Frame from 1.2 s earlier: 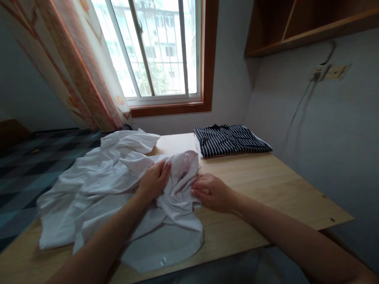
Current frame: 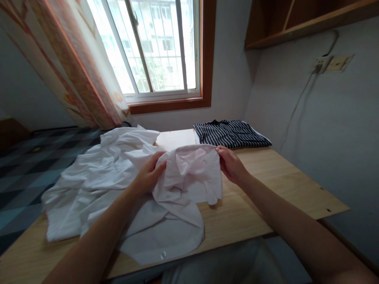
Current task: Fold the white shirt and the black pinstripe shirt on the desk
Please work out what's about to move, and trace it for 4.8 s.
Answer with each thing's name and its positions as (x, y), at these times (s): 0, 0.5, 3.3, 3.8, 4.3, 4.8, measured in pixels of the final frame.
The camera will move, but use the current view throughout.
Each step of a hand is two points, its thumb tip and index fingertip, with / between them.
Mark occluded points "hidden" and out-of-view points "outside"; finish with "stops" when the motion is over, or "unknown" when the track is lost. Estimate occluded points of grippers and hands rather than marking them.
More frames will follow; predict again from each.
white long-sleeved collared shirt: (178, 193) (176, 193) (169, 192) (177, 197) (167, 189) (173, 197)
left hand: (169, 161)/(169, 159) (168, 159)/(171, 163) (145, 152)/(147, 159) (157, 164)/(155, 151) (140, 153)/(135, 147) (166, 164)/(164, 155)
right hand: (215, 151)/(218, 155) (214, 149)/(213, 151) (208, 163)/(198, 167) (218, 184)/(208, 180) (220, 165)/(212, 162) (198, 200)/(189, 186)

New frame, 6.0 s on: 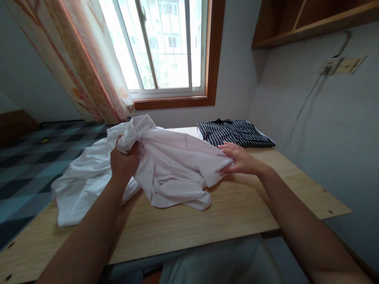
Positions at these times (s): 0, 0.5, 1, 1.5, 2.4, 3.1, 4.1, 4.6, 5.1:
white long-sleeved collared shirt: (175, 164) (176, 185) (200, 216) (207, 202) (203, 198) (206, 213) (234, 246) (198, 207) (202, 209)
left hand: (137, 142)/(133, 138) (148, 145)/(145, 142) (165, 159)/(167, 155) (153, 153)/(150, 142) (142, 147)/(137, 139) (175, 159)/(175, 155) unknown
right hand: (221, 173)/(217, 156) (213, 197)/(209, 195) (233, 164)/(234, 165) (246, 138)/(241, 145) (278, 129)/(283, 116) (208, 167)/(210, 153) (302, 237)/(272, 216) (234, 159)/(241, 157) (237, 151)/(241, 156)

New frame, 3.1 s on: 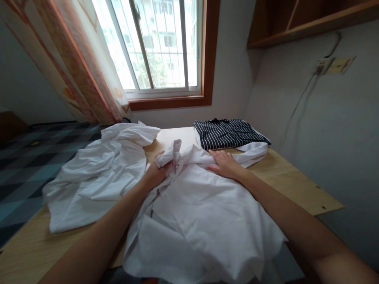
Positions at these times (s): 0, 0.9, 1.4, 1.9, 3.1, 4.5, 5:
white long-sleeved collared shirt: (204, 213) (232, 246) (195, 208) (200, 209) (202, 209) (202, 209) (201, 212)
right hand: (206, 167)/(207, 153) (297, 234)/(268, 215) (231, 159)/(238, 157) (234, 150)/(237, 155) (238, 160)/(242, 169) (272, 166)/(267, 165) (292, 145)/(292, 145)

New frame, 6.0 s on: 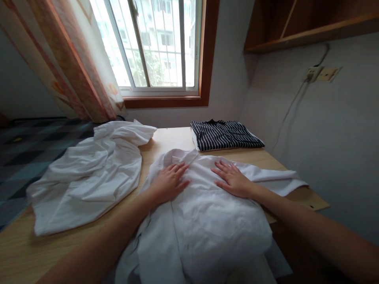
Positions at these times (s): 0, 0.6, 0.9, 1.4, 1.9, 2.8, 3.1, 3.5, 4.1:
left hand: (190, 180)/(190, 166) (192, 184)/(191, 170) (193, 191)/(193, 174) (186, 167)/(185, 164) (187, 164)/(183, 165) (182, 162)/(192, 156) (190, 167)/(196, 161) (191, 166)/(194, 160) (170, 170)/(176, 173)
right hand: (215, 182)/(210, 169) (214, 169)/(212, 164) (198, 167)/(195, 165) (195, 176)/(194, 166) (198, 171)/(196, 164) (201, 166)/(201, 157) (201, 166)/(202, 157) (196, 166)/(193, 157) (196, 167)/(190, 163)

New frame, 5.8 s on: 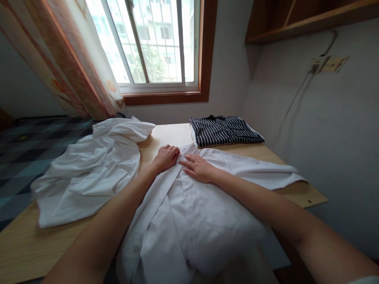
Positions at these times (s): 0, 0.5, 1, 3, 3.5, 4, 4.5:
white long-sleeved collared shirt: (192, 209) (193, 212) (191, 213) (195, 220) (195, 215) (200, 214) (190, 213)
left hand: (178, 155)/(179, 156) (167, 168)/(163, 171) (132, 267)/(127, 256) outside/(170, 275) (147, 190)/(151, 188) (185, 182)/(188, 179) (154, 147)/(150, 152)

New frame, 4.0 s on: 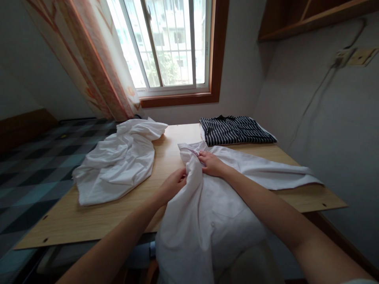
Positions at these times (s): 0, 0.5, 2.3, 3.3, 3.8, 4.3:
white long-sleeved collared shirt: (207, 207) (197, 204) (193, 206) (196, 210) (196, 210) (201, 204)
left hand: (194, 176)/(197, 174) (167, 143)/(164, 147) unknown
right hand: (196, 169)/(192, 159) (193, 169)/(192, 157) (194, 169)/(192, 158) (197, 175)/(195, 163) (212, 157)/(208, 156) (214, 161)/(213, 154)

